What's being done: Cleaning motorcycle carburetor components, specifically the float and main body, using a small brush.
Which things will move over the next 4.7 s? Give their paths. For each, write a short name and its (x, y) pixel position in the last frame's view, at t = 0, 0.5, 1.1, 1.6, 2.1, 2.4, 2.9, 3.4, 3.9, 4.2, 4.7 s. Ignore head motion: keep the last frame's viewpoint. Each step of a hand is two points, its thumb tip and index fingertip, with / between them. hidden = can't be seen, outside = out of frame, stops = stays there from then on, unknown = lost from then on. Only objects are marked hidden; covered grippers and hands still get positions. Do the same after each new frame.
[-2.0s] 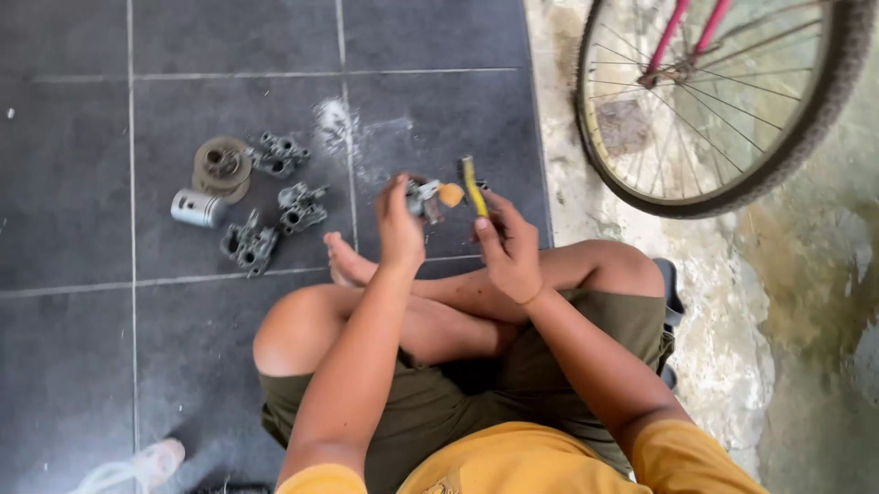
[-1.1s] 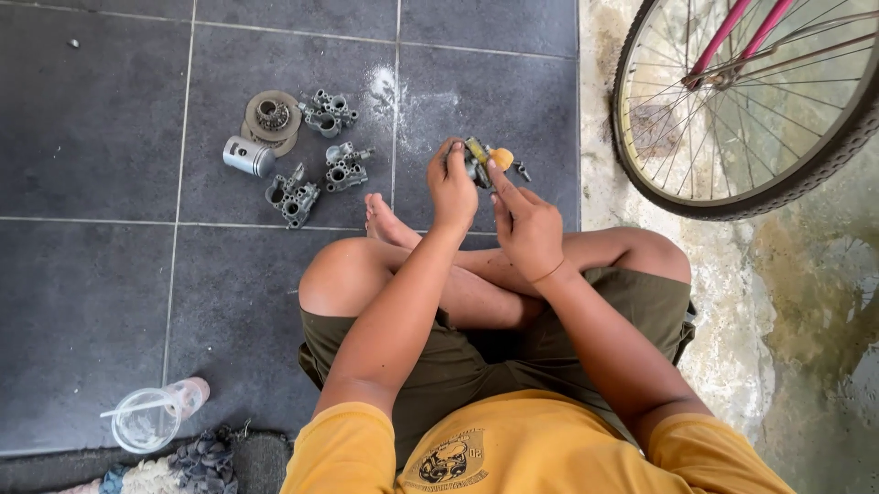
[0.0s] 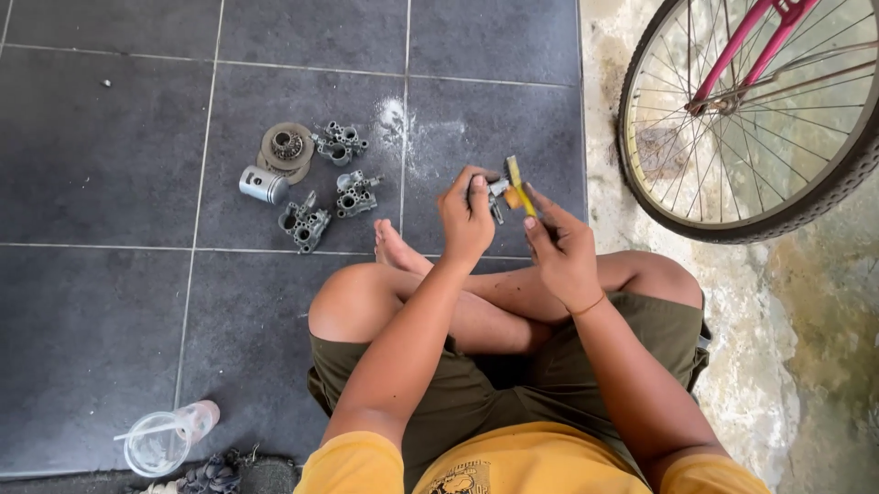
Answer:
carburetor body with orange float: (496, 195) (500, 195) (493, 195) (487, 196) (487, 191) (487, 193) (486, 196) (477, 196) (494, 206) (496, 211) (489, 199)
small yellow-handled brush: (526, 202) (534, 213) (514, 217) (507, 213) (533, 210) (508, 211) (509, 222) (506, 233) (516, 235) (519, 237) (512, 226)
left hand: (470, 173)/(498, 184) (475, 176)/(501, 181) (466, 174)/(489, 185) (463, 171)/(486, 186) (471, 176)/(491, 178) (470, 177)/(488, 190) (469, 177)/(488, 187) (459, 179)/(480, 183) (475, 185)/(505, 193) (476, 190)/(505, 194) (465, 180)/(495, 189)
right hand: (533, 219)/(526, 188) (535, 230)/(533, 193) (520, 230)/(511, 201) (514, 226)/(506, 194) (547, 225)/(533, 192) (520, 227)/(506, 195) (518, 236)/(503, 204) (522, 255)/(507, 227) (527, 255)/(515, 221) (531, 258)/(518, 225) (520, 239)/(510, 205)

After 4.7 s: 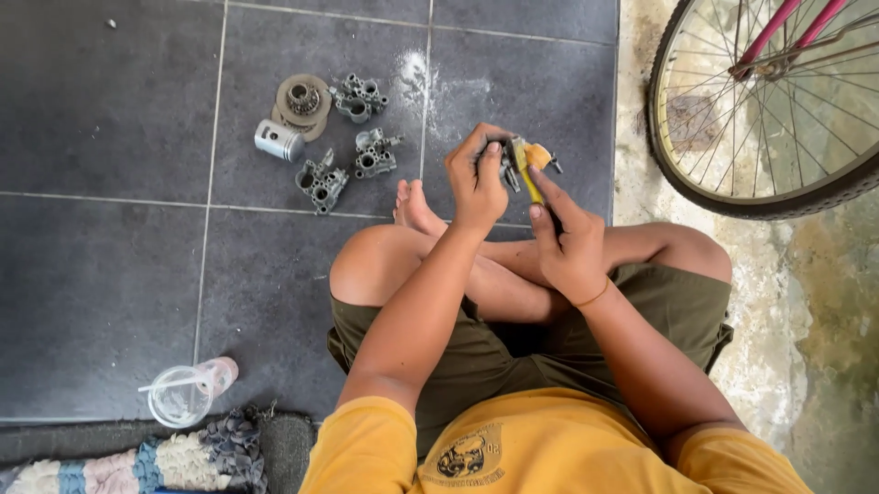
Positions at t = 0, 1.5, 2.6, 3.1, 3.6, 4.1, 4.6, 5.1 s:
carburetor body with orange float: (511, 161) (489, 157) (506, 175) (510, 165) (514, 144) (523, 151) (519, 152) (512, 151)
small yellow-handled brush: (534, 191) (535, 196) (559, 185) (566, 188) (596, 177) (576, 171) (570, 176) (577, 189)
left hand: (486, 139)/(518, 151) (486, 134)/(492, 156) (501, 158)/(507, 163) (517, 160)/(513, 142) (526, 153)/(520, 124) (542, 157)/(541, 126) (536, 159)/(537, 126) (513, 136)/(513, 135)
right hand: (542, 205)/(533, 168) (542, 212)/(534, 178) (567, 193)/(554, 173) (574, 200)/(567, 172) (602, 193)/(598, 156) (585, 187)/(567, 154) (579, 196)/(561, 162) (581, 203)/(577, 166)

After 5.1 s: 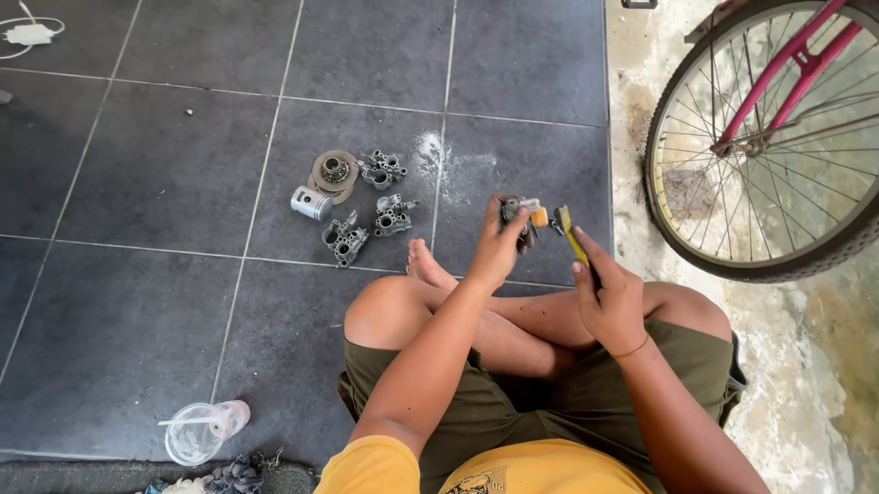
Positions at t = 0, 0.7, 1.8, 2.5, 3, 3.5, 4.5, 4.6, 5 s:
carburetor body with orange float: (522, 217) (527, 249) (538, 239) (536, 240) (538, 238) (543, 242) (534, 242) (541, 250) (527, 235)
small yellow-handled brush: (580, 251) (583, 256) (585, 240) (588, 247) (591, 252) (579, 249) (588, 257) (584, 262) (601, 275)
left hand: (522, 205)/(522, 203) (532, 225)/(534, 240) (531, 208)/(545, 238) (523, 206)/(541, 238) (531, 203)/(546, 238) (536, 203)/(554, 238) (528, 207)/(543, 235) (539, 216)/(550, 247) (504, 204)/(530, 223)
right hand: (584, 264)/(578, 231) (596, 245)/(578, 265) (565, 239)/(582, 250) (577, 236)/(592, 261) (582, 243)/(599, 264) (572, 239)/(583, 261) (576, 251)/(585, 265) (568, 261)/(583, 267) (593, 277)/(603, 278)

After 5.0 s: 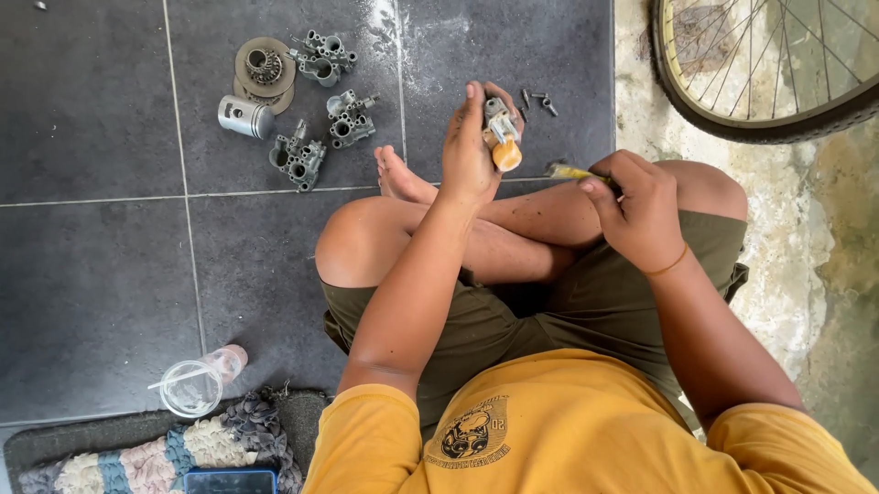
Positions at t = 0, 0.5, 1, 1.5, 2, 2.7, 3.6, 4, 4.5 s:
carburetor body with orange float: (500, 130) (507, 129) (502, 128) (498, 128) (498, 122) (499, 123) (496, 119) (500, 143) (515, 143)
small yellow-handled brush: (593, 177) (558, 179) (558, 171) (558, 168) (561, 156) (562, 152) (553, 170) (583, 153) (581, 159)
left hand: (468, 86)/(504, 113) (488, 87)/(506, 118) (479, 85)/(502, 121) (473, 85)/(498, 118) (469, 77)/(498, 113) (472, 80)/(500, 117) (471, 77)/(497, 109) (476, 91)/(513, 128) (497, 99)/(525, 131)
right hand: (583, 180)/(595, 181) (539, 187)/(551, 178) (537, 183)/(549, 175) (544, 178)/(556, 171) (548, 163)/(559, 158) (547, 159)/(558, 152) (539, 177)/(549, 171) (583, 154)/(583, 153) (586, 157)/(573, 159)

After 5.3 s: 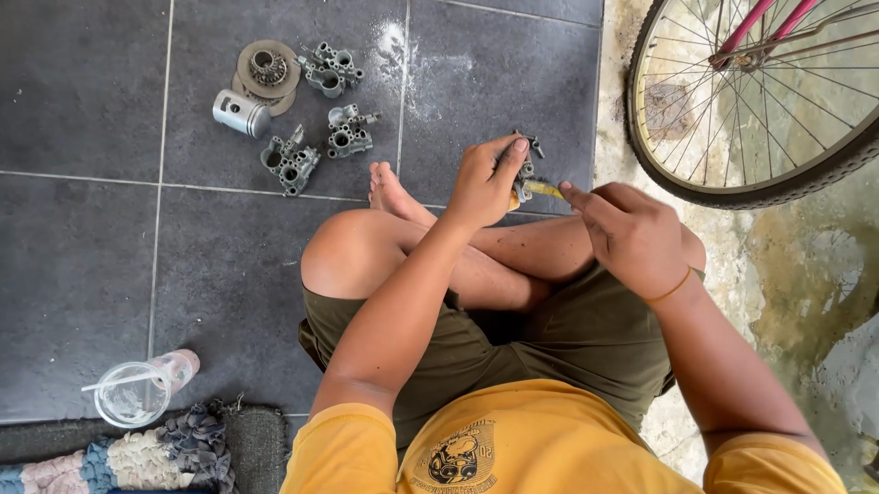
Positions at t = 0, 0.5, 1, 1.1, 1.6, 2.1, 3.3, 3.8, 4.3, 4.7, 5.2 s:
carburetor body with orange float: (521, 178) (515, 174) (505, 190) (505, 190) (507, 173) (513, 158) (516, 154) (524, 144) (524, 159) (531, 169) (529, 166)
small yellow-handled brush: (569, 195) (562, 208) (548, 213) (548, 215) (604, 185) (563, 177) (584, 177) (653, 153) (611, 155) (593, 163) (593, 165)
left hand: (521, 138)/(522, 172) (517, 143)/(525, 157) (513, 157)/(506, 192) (512, 152)/(507, 194) (508, 136)/(512, 169) (508, 114)/(523, 162) (498, 110)/(518, 154) (540, 138)/(539, 131) (542, 144)/(537, 153) (550, 157)/(544, 160) (543, 145)/(535, 153)
right hand: (582, 198)/(568, 201) (570, 215)/(556, 205) (560, 219)/(544, 214) (558, 220)/(543, 216) (605, 197)/(600, 172) (570, 173)/(558, 182) (568, 183)/(570, 176) (628, 156)/(636, 148) (578, 167)/(591, 164) (558, 179)/(576, 180) (567, 167)/(581, 173)

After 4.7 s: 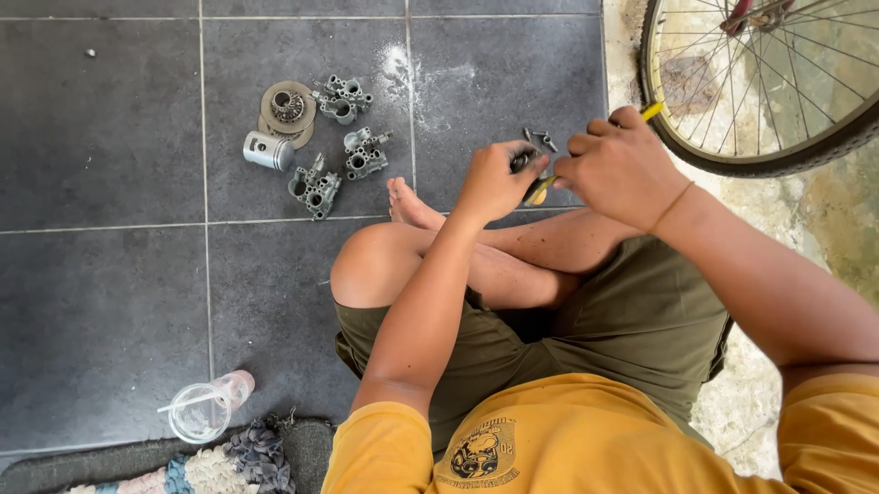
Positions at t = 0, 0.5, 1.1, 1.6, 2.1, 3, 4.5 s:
carburetor body with orange float: (527, 170) (526, 169) (496, 150) (500, 150) (492, 147) (493, 155) (484, 159)
small yellow-handled brush: (588, 155) (587, 157) (542, 179) (527, 181) (529, 189) (517, 182) (515, 192)
left hand: (542, 157)/(540, 160) (535, 147)/(531, 156) (485, 121)/(487, 133) (478, 119)/(507, 126) (463, 126)/(488, 127) (464, 134)/(485, 145) (455, 142)/(486, 153)
right hand: (557, 176)/(574, 174) (563, 164)/(578, 166) (545, 191)/(536, 164) (533, 193)/(520, 164) (537, 202)/(522, 176) (521, 192)/(510, 160) (523, 204)/(500, 175)

